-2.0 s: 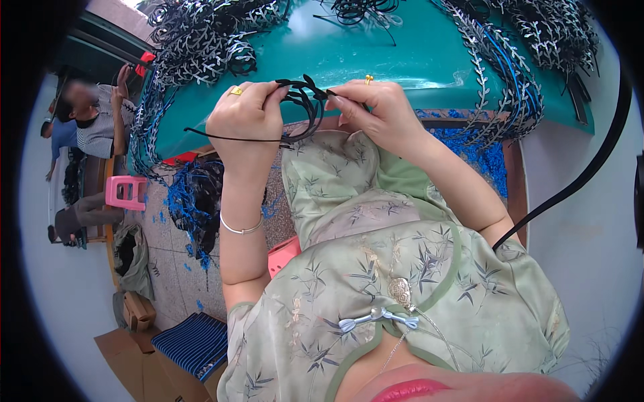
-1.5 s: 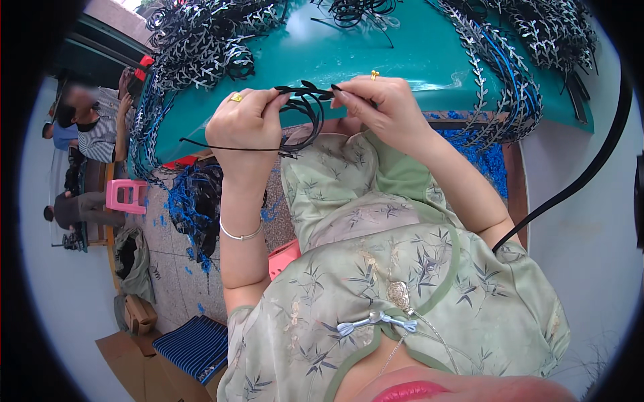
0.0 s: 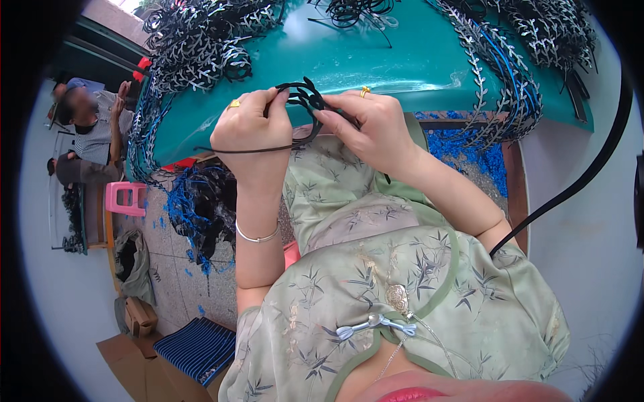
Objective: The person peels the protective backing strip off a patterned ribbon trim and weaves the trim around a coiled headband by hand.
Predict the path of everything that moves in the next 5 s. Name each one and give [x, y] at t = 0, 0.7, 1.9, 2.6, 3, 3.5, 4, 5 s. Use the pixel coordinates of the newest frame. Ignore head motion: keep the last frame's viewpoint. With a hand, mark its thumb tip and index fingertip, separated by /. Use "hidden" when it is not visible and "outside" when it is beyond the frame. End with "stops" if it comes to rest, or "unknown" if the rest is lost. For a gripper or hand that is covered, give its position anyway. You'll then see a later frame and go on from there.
coiled black leaf-patterned ribbon trim: [304, 111] [308, 114] [308, 128] [304, 124] [303, 116] [311, 131] [301, 122] [299, 124]
left hand: [282, 93]/[272, 93] [280, 97]/[270, 98] [291, 102]/[287, 98] [282, 98]/[278, 96] [277, 95]/[273, 92] [299, 102]/[298, 94] [279, 100]/[282, 91] [277, 101]/[277, 94]
right hand: [322, 117]/[323, 107] [334, 100]/[331, 98] [346, 113]/[325, 98] [338, 105]/[322, 99] [327, 110]/[316, 94] [326, 109]/[311, 101] [337, 102]/[321, 93] [343, 92]/[329, 99]

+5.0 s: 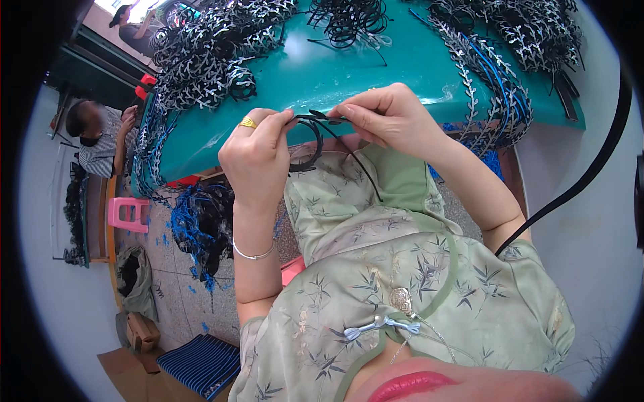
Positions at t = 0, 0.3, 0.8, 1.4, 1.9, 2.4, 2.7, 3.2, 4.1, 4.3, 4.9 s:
coiled black leaf-patterned ribbon trim: [306, 140] [307, 139] [306, 140] [307, 137] [314, 155] [311, 150] [311, 150] [317, 153] [365, 219] [362, 222] [333, 180]
left hand: [285, 119]/[285, 112] [290, 120]/[289, 115] [287, 120]/[286, 113] [285, 118]/[284, 111] [306, 132]/[311, 122] [297, 131]/[304, 121] [296, 132]/[302, 121] [307, 134]/[306, 123] [349, 157]/[360, 161] [352, 164]/[361, 164] [331, 145]/[339, 135]
right hand: [345, 110]/[332, 117] [342, 116]/[332, 122] [339, 135]/[326, 123] [337, 135]/[328, 119] [347, 130]/[335, 132] [352, 133]/[348, 143] [352, 135]/[350, 149] [354, 138]/[350, 144] [378, 130]/[365, 126] [380, 134]/[366, 129] [385, 121]/[366, 128]

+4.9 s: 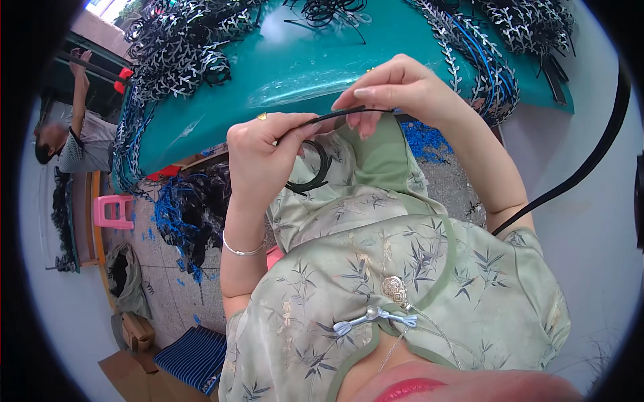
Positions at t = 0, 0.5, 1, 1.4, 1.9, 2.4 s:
coiled black leaf-patterned ribbon trim: [308, 161] [298, 131] [301, 116] [305, 112] [305, 119] [299, 127]
left hand: [304, 125]/[313, 113] [296, 102]/[300, 96] [304, 94]/[309, 88] [301, 93]/[308, 85] [302, 97]/[307, 92] [302, 99]/[306, 97]
right hand: [361, 97]/[342, 105] [333, 66]/[333, 86] [326, 70]/[330, 89] [327, 83]/[331, 97] [325, 72]/[329, 98] [320, 81]/[325, 99]

